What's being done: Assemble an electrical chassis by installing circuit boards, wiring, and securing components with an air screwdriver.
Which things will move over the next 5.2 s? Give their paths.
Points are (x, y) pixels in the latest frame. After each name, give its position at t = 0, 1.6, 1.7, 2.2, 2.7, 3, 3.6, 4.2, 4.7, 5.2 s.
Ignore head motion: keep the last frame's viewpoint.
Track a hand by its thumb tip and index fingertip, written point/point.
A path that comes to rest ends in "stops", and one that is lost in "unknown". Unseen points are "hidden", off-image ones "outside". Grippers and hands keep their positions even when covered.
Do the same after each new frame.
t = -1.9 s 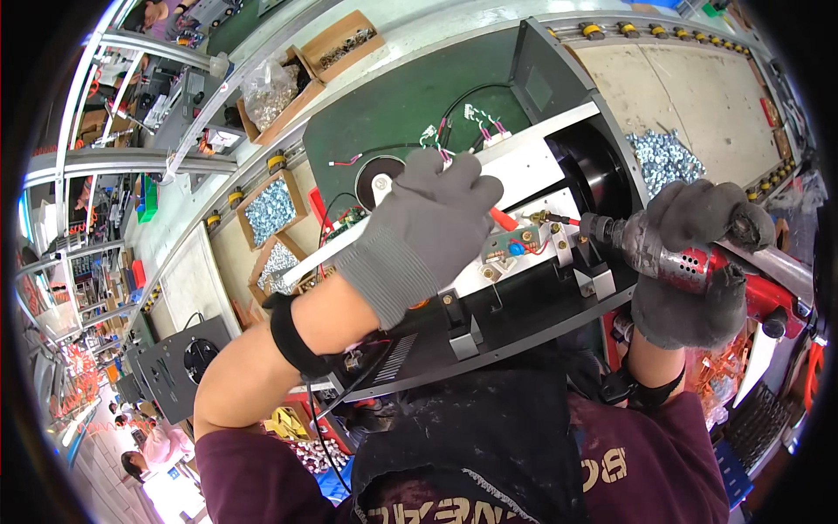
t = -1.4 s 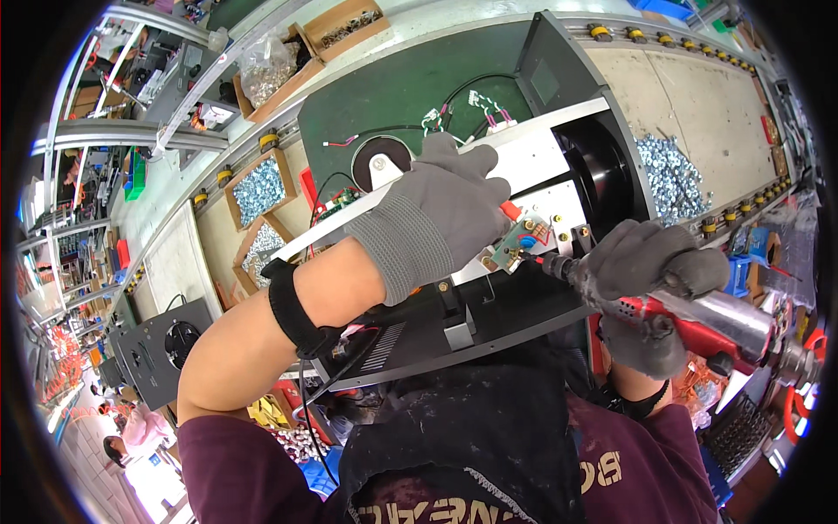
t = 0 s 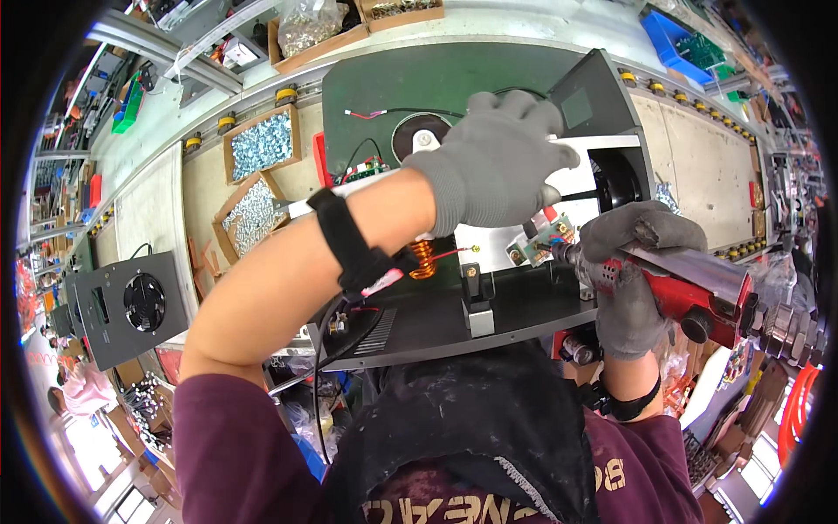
red and silver air screwdriver: (644, 283) (628, 296) (628, 299) (619, 286) (668, 264) (663, 244) (662, 248) (701, 255) (677, 235) (659, 387)
left hand: (548, 205)/(562, 179) (505, 200)/(546, 171) (505, 205)/(544, 172) (508, 207)/(530, 176) (501, 211)/(530, 179) (500, 212)/(527, 179) (503, 208)/(531, 176) (487, 182)/(522, 133) (263, 173)/(264, 173) (506, 381)/(515, 354)
right hand: (610, 255)/(645, 223) (608, 308)/(624, 266) (605, 313)/(622, 268) (591, 314)/(613, 255) (660, 271)/(681, 232) (641, 225)/(665, 203) (635, 216)/(654, 195) (715, 260)/(721, 191) (737, 232)/(725, 173) (724, 386)/(726, 343)

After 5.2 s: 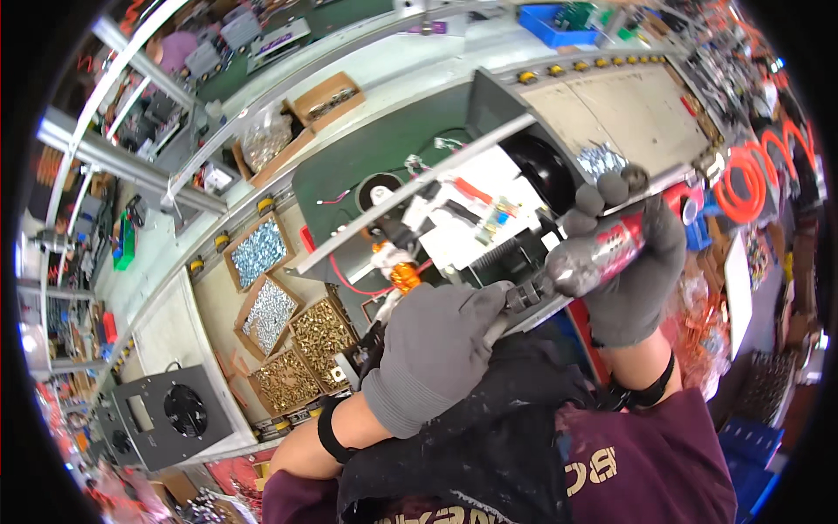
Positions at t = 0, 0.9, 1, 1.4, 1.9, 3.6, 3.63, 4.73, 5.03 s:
red and silver air screwdriver: (618, 245) (755, 369) (755, 365) (756, 339) (717, 301) (638, 172) (639, 170) (577, 169) (539, 172)
left hand: (502, 318)/(496, 291) (683, 339)/(683, 344) (686, 340)/(686, 350) (686, 319)/(689, 334) (654, 322)/(651, 331) (375, 425)/(369, 425) (353, 429)/(348, 430) (281, 328)/(273, 319) (281, 330)/(277, 326)
right hand: (671, 205)/(642, 176) (761, 370)/(762, 346) (764, 366)/(764, 344) (766, 341)/(765, 318) (732, 293)/(720, 272) (625, 168)/(629, 172) (623, 164)/(629, 167) (585, 147)/(592, 123) (527, 187)/(545, 154)

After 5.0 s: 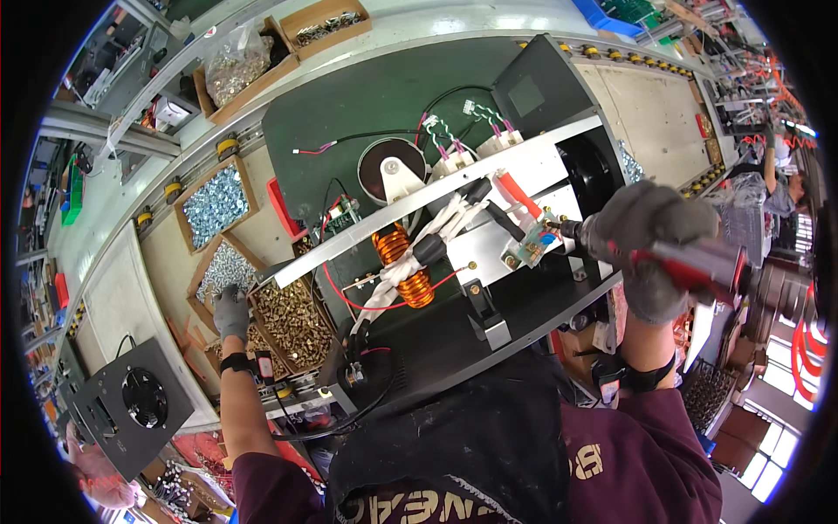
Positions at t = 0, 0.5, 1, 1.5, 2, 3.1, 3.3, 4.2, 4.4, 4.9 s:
red and silver air screwdriver: (655, 257) (650, 252) (659, 241) (660, 226) (688, 217) (723, 267) (737, 305) (661, 512) (644, 507) (536, 466)
left hand: (239, 294)/(233, 287) (229, 270)/(221, 262) (269, 227)/(267, 225) (279, 190)/(278, 182) (283, 200)/(280, 188) (256, 188)/(258, 173) (248, 186)/(253, 169) (444, 369)/(468, 352) (436, 408)/(458, 382) (246, 445)/(252, 431)
right hand: (641, 276)/(662, 230) (646, 252)/(670, 208) (663, 245)/(681, 202) (666, 234)/(686, 182) (701, 213)/(702, 178) (685, 273)/(716, 255) (707, 310)/(729, 294) (693, 516)/(717, 479) (651, 521)/(680, 485) (677, 485)/outside

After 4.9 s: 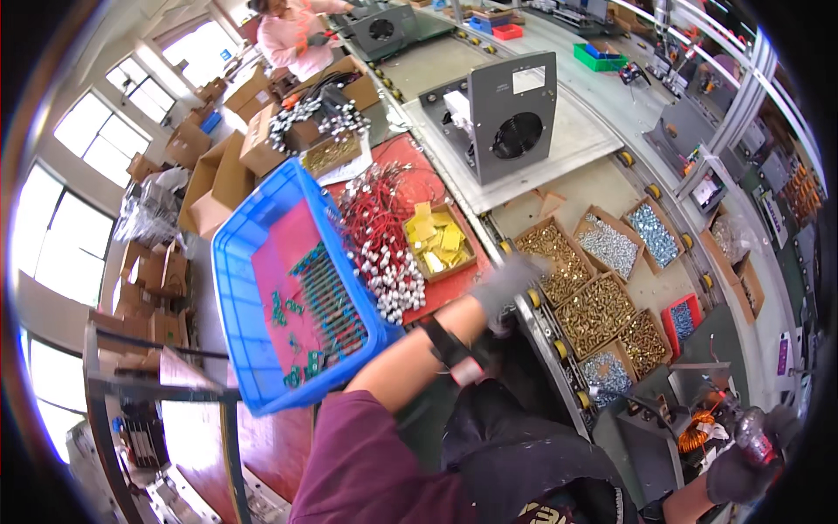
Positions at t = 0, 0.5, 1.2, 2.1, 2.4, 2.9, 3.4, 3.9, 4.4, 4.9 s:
red and silver air screwdriver: (757, 441) (748, 493) hidden hidden hidden hidden hidden hidden hidden hidden
small yellow plate: hidden (442, 166) hidden (712, 479) (711, 481) (725, 481) stops
left hand: (545, 264)/(545, 272) (432, 155)/(429, 157) (722, 487)/(723, 483) (705, 486)/(718, 469) (705, 489)/(714, 471) (733, 480)/(729, 477) (738, 480)/(723, 489) (745, 464)/(716, 493) (749, 447)/(723, 470) (744, 445)/(722, 465)

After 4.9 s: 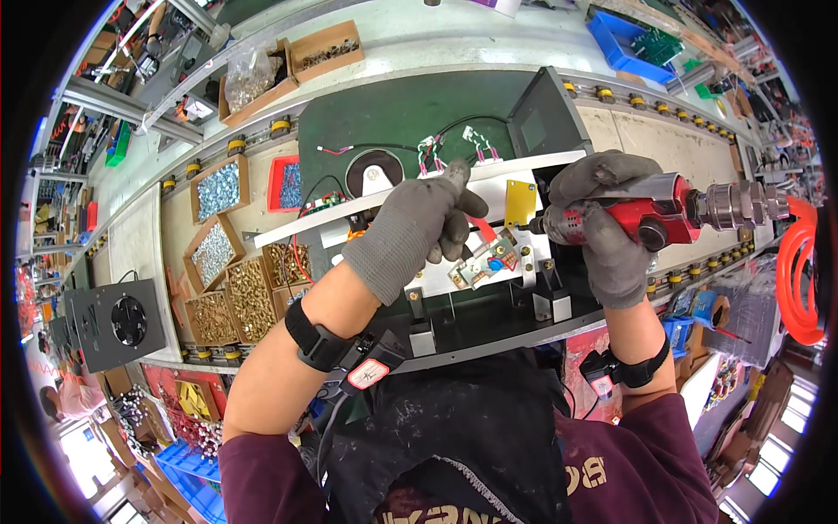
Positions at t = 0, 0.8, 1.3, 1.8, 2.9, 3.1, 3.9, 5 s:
red and silver air screwdriver: (615, 220) (681, 256) (698, 265) (706, 273) (672, 249) (672, 246) (693, 252) (654, 249)
small yellow plate: (521, 204) (521, 204) (521, 204) (521, 204) hidden hidden hidden (524, 231)
small silver screw: hidden hidden hidden hidden (553, 231) (557, 227) (588, 222) hidden
left hand: (456, 166)/(473, 220) (521, 249)/(513, 227) (530, 254)/(521, 233) (543, 267)/(535, 237) (526, 212)/(513, 205) (533, 207)/(527, 202) (518, 207)/(520, 203) (529, 219)/(517, 206)
right hand: (589, 212)/(602, 167) (688, 269)/(703, 197) (717, 274)/(720, 215) (722, 288)/(727, 227) (676, 244)/(676, 194) (684, 240)/(691, 192) (706, 246)/(700, 216) (651, 239)/(663, 205)

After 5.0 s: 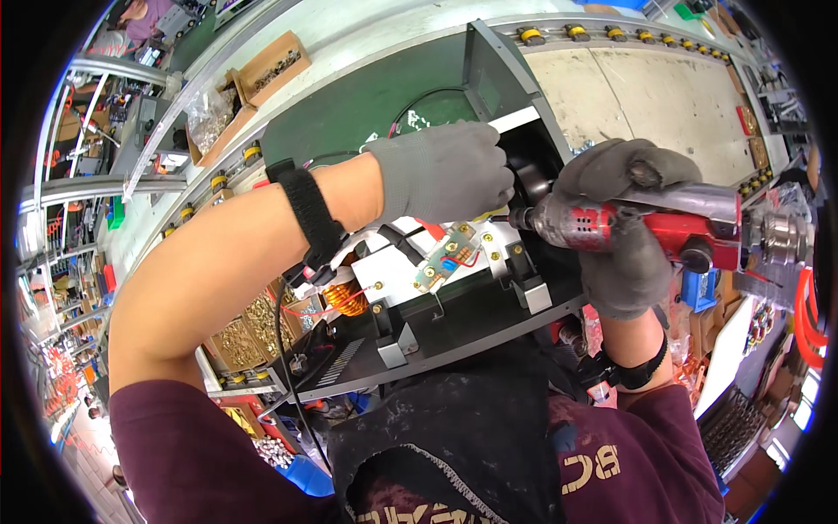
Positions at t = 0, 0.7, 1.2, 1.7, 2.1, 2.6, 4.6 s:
red and silver air screwdriver: (632, 229) (564, 257) (551, 277) (564, 236) (520, 227) (553, 206) (499, 126)
small yellow plate: (495, 212) (478, 187) stops
left hand: (497, 197)/(483, 185) (332, 185)/(333, 138) (269, 273)/(257, 250) (257, 251)/(246, 236) (244, 256)/(245, 239) (399, 224)/(423, 231) (422, 221)/(449, 227)
right hand: (624, 218)/(641, 164) (536, 262)/(583, 200) (515, 286)/(563, 229) (513, 235)/(551, 195) (486, 205)/(515, 174) (517, 204)/(526, 150) (440, 132)/(447, 100)

